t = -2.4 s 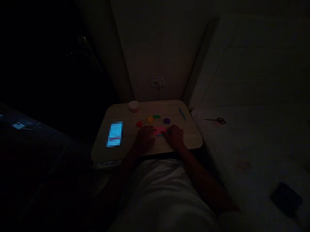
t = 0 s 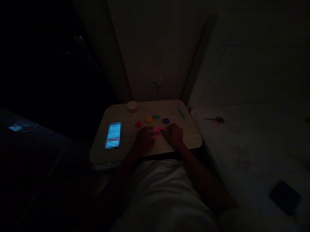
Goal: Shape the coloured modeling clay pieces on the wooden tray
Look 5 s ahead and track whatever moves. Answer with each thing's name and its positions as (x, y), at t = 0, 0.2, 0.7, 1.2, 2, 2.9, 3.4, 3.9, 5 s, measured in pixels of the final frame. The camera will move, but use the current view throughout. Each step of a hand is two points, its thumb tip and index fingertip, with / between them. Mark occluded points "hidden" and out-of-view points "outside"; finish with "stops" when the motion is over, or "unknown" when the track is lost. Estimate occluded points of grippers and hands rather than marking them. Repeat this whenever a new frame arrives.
teal plastic clay knife: (162, 132) (162, 133) (162, 133) (162, 131) (160, 131) (161, 133) (161, 130) (164, 126) (166, 127)
left hand: (154, 139)/(159, 133) (154, 139)/(158, 133) (153, 140)/(158, 134) (154, 140)/(158, 132) (156, 140)/(158, 131) (154, 139)/(156, 134) (149, 133)/(152, 127) (156, 129)/(156, 128) (153, 126)/(151, 125)
right hand: (162, 129)/(166, 131) (161, 129)/(166, 131) (161, 130)/(165, 132) (161, 128)/(165, 131) (161, 128)/(165, 130) (161, 129)/(164, 130) (162, 127)/(165, 131) (169, 124)/(170, 130) (171, 124)/(172, 130)

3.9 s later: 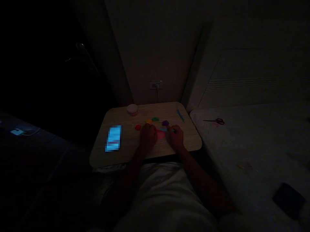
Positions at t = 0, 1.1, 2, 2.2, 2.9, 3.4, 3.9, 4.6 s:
teal plastic clay knife: (164, 129) (166, 130) (160, 137) hidden hidden hidden (157, 143) (156, 138)
left hand: (156, 131)/(156, 131) (153, 129)/(151, 128) (149, 141)/(154, 137) (150, 143)/(158, 136) (152, 146)/(161, 137) (152, 147)/(158, 136) (151, 147)/(157, 136) (146, 142)/(151, 138)
right hand: (169, 126)/(170, 133) (170, 126)/(172, 133) (158, 135)/(163, 137) (158, 139)/(162, 140) (162, 142)/(163, 142) (161, 143)/(162, 143) (160, 145)/(159, 145) (160, 138)/(159, 138)

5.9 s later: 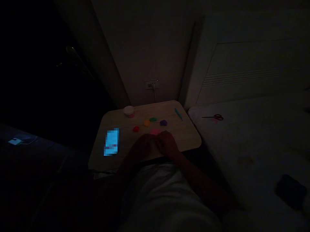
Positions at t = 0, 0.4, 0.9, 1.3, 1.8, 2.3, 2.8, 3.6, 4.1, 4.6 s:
left hand: (149, 143)/(155, 137) (146, 142)/(154, 136) (146, 144)/(154, 136) (147, 143)/(153, 137) (147, 143)/(154, 140) (146, 137)/(149, 137) (147, 139)/(151, 138) (147, 140)/(152, 139) (147, 139)/(151, 137) (147, 139)/(149, 141)

